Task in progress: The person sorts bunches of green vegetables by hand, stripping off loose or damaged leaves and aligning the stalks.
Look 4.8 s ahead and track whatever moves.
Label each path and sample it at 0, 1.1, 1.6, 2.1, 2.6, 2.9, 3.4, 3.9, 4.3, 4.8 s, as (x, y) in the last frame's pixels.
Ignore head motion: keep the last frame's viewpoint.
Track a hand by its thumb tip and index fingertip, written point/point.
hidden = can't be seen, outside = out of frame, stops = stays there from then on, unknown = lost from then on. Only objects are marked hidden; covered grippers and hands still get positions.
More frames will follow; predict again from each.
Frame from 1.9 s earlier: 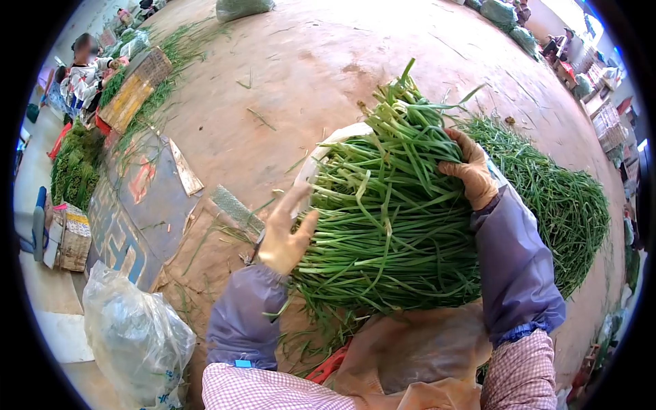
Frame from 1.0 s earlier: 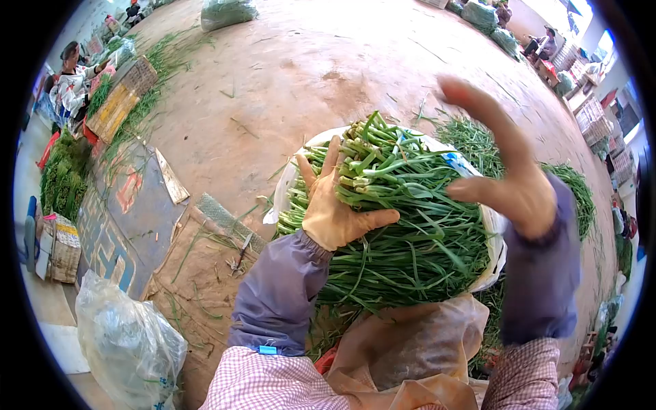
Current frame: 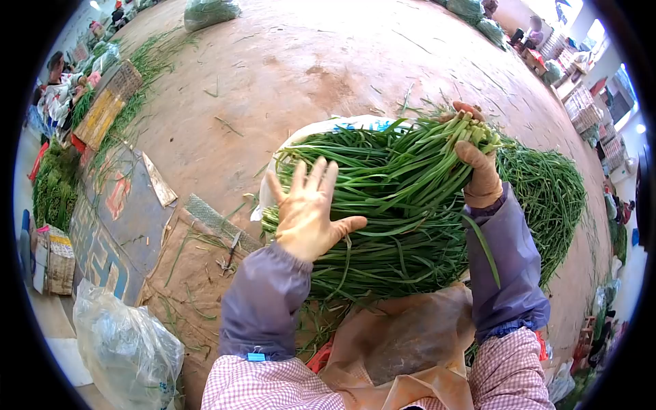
bunch of long green garlic stalks: (430, 164) (439, 169) (438, 169) (481, 199) (477, 227) (530, 212) (588, 286) (507, 378) (489, 382) (503, 374)
left hand: (364, 224)/(328, 164) (430, 178)/(419, 117) (420, 162)/(424, 147) (309, 143)/(322, 149) (408, 157)/(402, 125) (382, 177)/(371, 153) (426, 173)/(412, 147) (535, 391)/(526, 355) (532, 383)/(544, 327) (511, 388)/(493, 371)
right hand: (461, 147)/(457, 102) (437, 176)/(453, 123) (419, 163)/(438, 133) (550, 183)/(558, 169) (494, 199)/(517, 184) (593, 207)/(595, 203) unknown

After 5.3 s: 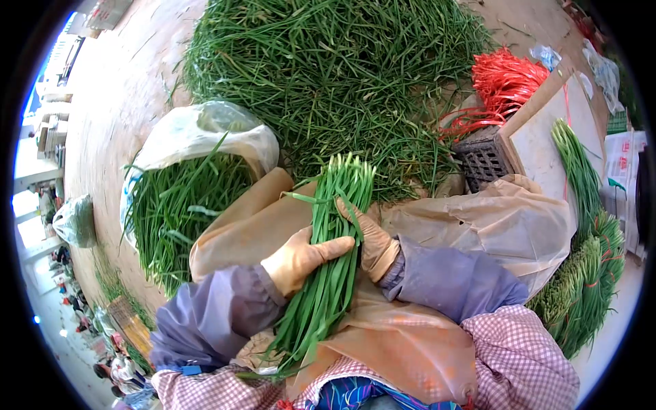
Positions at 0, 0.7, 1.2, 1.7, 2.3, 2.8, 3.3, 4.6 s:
bunch of long green garlic stalks: (328, 251) (345, 153) (263, 228) (266, 259) (276, 253) stops
left hand: (351, 235)/(351, 237) (379, 230)/(369, 191) (266, 329)/(262, 303) (269, 339)/(267, 315) (271, 338)/(269, 308) (276, 338)/(274, 323) (274, 336)/(272, 323) (275, 334)/(278, 325)
right hand: (343, 198)/(329, 196) (338, 147)/(341, 134) (309, 163)/(327, 105) (344, 127)/(344, 90) (370, 69)/(348, 85) (319, 244)/(311, 227) (373, 155)/(361, 142) (436, 143)/(438, 142)

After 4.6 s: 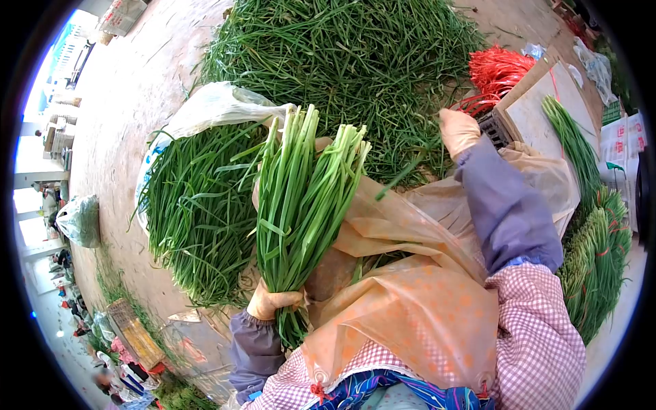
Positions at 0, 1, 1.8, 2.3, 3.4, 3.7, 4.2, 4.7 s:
bunch of long green garlic stalks: (300, 205) (307, 206) (317, 202) (321, 201) (324, 206) (333, 207) (332, 213) (330, 219)
left hand: (298, 298)/(301, 289) (303, 300)/(304, 284) (310, 296)/(306, 267) (310, 293)/(308, 261) (308, 295)/(307, 270) (310, 295)/(307, 264) stops
right hand: (443, 119)/(444, 119) (372, 169)/(368, 172) (371, 157)/(369, 124) (365, 139)/(362, 131) (425, 94)/(425, 93) (388, 126)/(385, 115) (362, 98)/(358, 95) (346, 167)/(350, 160)

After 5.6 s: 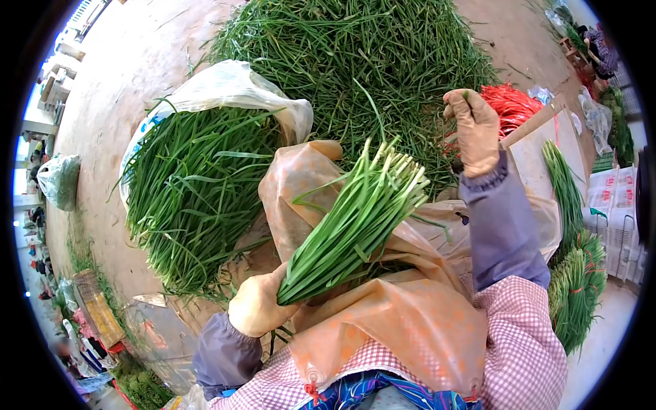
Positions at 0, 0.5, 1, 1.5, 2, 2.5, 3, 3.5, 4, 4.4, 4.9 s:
bunch of long green garlic stalks: (348, 225) (353, 232) (356, 237) (358, 242) (365, 244) (361, 258) (321, 201) (338, 206) (344, 199) (321, 196) (342, 201)
single green stalk with long leaves: hidden hidden hidden hidden hidden hidden hidden (472, 176) (505, 40) (321, 241) (340, 238)
left hand: (303, 300)/(300, 265) (303, 303)/(300, 267) (304, 304)/(303, 268) (311, 306)/(309, 265) (310, 310)/(312, 263) (313, 313)/(314, 266) (260, 260)/(257, 211) (282, 272)/(275, 226) (284, 269)/(284, 224) (291, 270)/(263, 232) (288, 265)/(284, 226)
right hand: (440, 102)/(439, 102) (437, 131)/(437, 136) (440, 140)/(439, 139) (412, 168)/(411, 158) (414, 177)/(420, 174) (393, 221)/(394, 211) (435, 121)/(418, 115) (547, 118)/(538, 113) (585, 67)/(577, 49) (388, 164)/(363, 178) (449, 146)/(455, 116)

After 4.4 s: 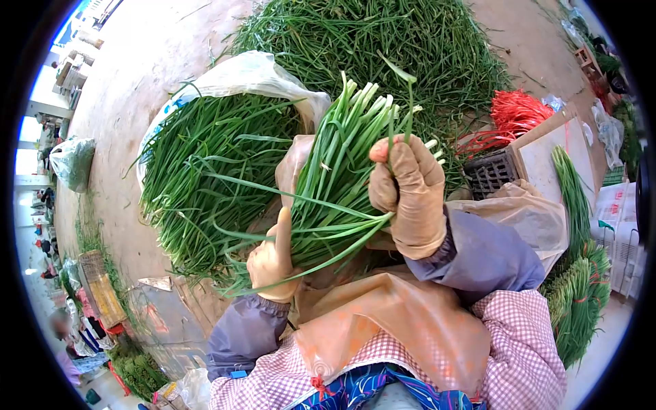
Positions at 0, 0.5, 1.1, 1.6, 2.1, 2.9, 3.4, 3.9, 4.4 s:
bunch of long green garlic stalks: (336, 179) (356, 186) (358, 182) (355, 178) (356, 179) (356, 187) (354, 190) (341, 198) (343, 205)
single green stalk with long leaves: (333, 223) (352, 222) (352, 222) (352, 222) (343, 218) hidden hidden hidden hidden
left hand: (302, 251)/(278, 208) (299, 247)/(299, 205) (299, 247)/(298, 202) (300, 246)/(294, 202) (301, 245)/(295, 202) (297, 263)/(298, 213) (294, 258)/(295, 211) (298, 262)/(300, 213) (299, 262)/(300, 211)
right hand: (399, 142)/(376, 155) (458, 136)/(465, 110) (457, 110)/(452, 106) (512, 92)/(509, 88) (412, 209)/(394, 211) (528, 149)/(528, 133) (398, 123)/(400, 123) (349, 159)/(358, 156) (350, 173)/(331, 158)

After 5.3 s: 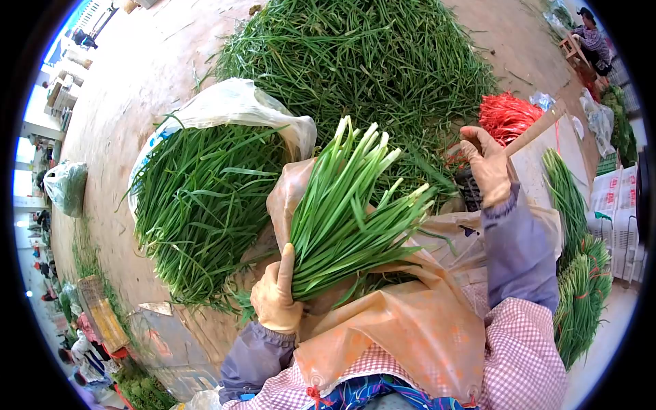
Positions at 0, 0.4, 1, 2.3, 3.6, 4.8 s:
bunch of long green garlic stalks: (343, 220) (341, 224) (336, 221) (357, 255) (467, 152) (462, 185)
left hand: (295, 285)/(287, 245) (296, 283)/(284, 243) (301, 274)/(281, 242) (375, 245)/(357, 185) (411, 176)/(403, 155) (473, 172)/(461, 187)
right hand: (459, 142)/(461, 129) (429, 182)/(418, 185) (363, 353)/(347, 345) (405, 194)/(373, 181) (534, 83)/(534, 80) (485, 118)/(493, 114)

